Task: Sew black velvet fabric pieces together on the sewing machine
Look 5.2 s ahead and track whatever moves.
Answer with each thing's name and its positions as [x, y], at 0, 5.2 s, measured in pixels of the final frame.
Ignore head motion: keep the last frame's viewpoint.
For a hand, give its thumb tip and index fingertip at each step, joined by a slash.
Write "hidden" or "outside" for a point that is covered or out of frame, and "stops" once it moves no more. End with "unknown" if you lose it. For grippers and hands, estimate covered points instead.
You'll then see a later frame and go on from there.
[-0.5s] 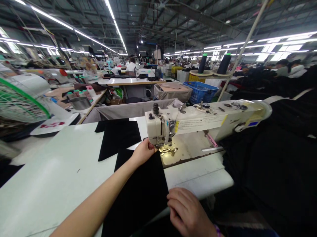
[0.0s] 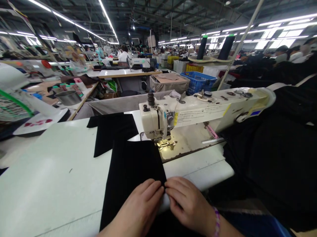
black velvet fabric piece: [133, 179] [120, 141]
left hand: [156, 202]/[166, 194] outside
right hand: [174, 196]/[164, 195] [203, 216]/[204, 224]

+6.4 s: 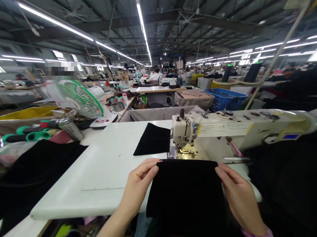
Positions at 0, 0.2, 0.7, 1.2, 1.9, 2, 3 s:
black velvet fabric piece: [186, 191] [183, 194] [180, 193] [181, 192] [168, 186] [155, 182] [163, 178]
left hand: [159, 167]/[162, 165] [156, 168]/[155, 166] [154, 167]/[150, 169] [153, 165]/[145, 166] [144, 161]/[132, 164] [149, 149]/[141, 150] [179, 145]/[176, 146]
right hand: [216, 169]/[215, 166] [214, 172]/[215, 167] [212, 170]/[213, 165] [211, 168]/[212, 164] [207, 167]/[210, 167] [200, 192]/[197, 192] [196, 195]/[188, 195]

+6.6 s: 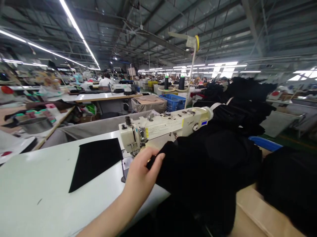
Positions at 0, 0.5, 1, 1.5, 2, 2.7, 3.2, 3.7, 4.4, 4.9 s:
black velvet fabric piece: [196, 174] [164, 182] [129, 187] [137, 164] [130, 112] [135, 194] [133, 191] [136, 194] [132, 194] [131, 194]
left hand: [162, 154]/[162, 161] [136, 158]/[140, 168] [102, 161]/[109, 157] [110, 163]/[106, 149] unknown

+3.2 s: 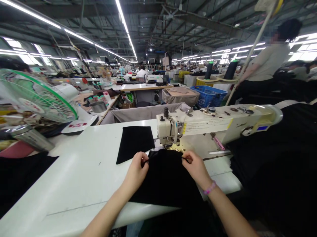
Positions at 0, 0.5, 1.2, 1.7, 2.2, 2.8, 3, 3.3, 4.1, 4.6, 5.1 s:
black velvet fabric piece: [164, 179] [170, 187] [167, 188] [166, 187] [163, 184] [163, 183] [143, 186] [148, 196] [150, 185] [150, 170] [148, 150]
left hand: [146, 163]/[147, 161] [145, 164]/[145, 166] [141, 166]/[140, 168] [140, 164]/[137, 169] [139, 163]/[128, 164] unknown
right hand: [183, 160]/[184, 159] [197, 163]/[197, 159] [201, 159]/[201, 154] [199, 159]/[199, 155] [198, 159]/[198, 156] [193, 161]/[197, 158] [184, 196]/[184, 190] [183, 215]/[176, 218] [185, 199]/[176, 200] [183, 193]/[173, 191] [173, 167]/[169, 168]

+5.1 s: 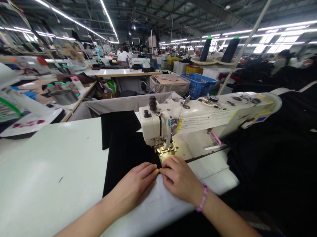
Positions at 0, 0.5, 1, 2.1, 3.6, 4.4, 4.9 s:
black velvet fabric piece: [130, 157] [125, 142] [120, 140] [113, 147] stops
black velvet fabric piece: hidden hidden hidden outside outside [166, 233] [159, 194]
left hand: [155, 181]/[163, 174] [152, 159]/[156, 154] [140, 155]/[140, 143] [187, 206]/[192, 175] [131, 215]/[111, 207] unknown
right hand: [164, 174]/[159, 176] [162, 163]/[157, 163] [273, 172]/[279, 170] outside/[208, 179] [263, 155]/[240, 146] [207, 223]/[207, 233] [184, 164]/[186, 169]

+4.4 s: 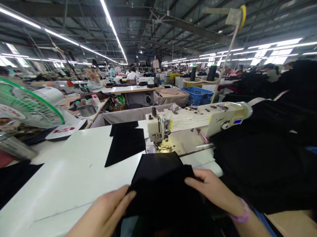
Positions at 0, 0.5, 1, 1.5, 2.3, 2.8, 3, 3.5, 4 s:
black velvet fabric piece: [161, 186] [158, 174] [159, 189] [162, 191] [163, 185] [157, 183] [156, 181] [155, 180] [150, 177]
right hand: [184, 179]/[186, 189] [177, 153]/[178, 157] [182, 165]/[181, 171] [183, 169]/[183, 171] [189, 159]/[188, 157] [185, 158]/[188, 155] [184, 158]/[186, 156] [185, 159]/[187, 158] [181, 156]/[182, 157]

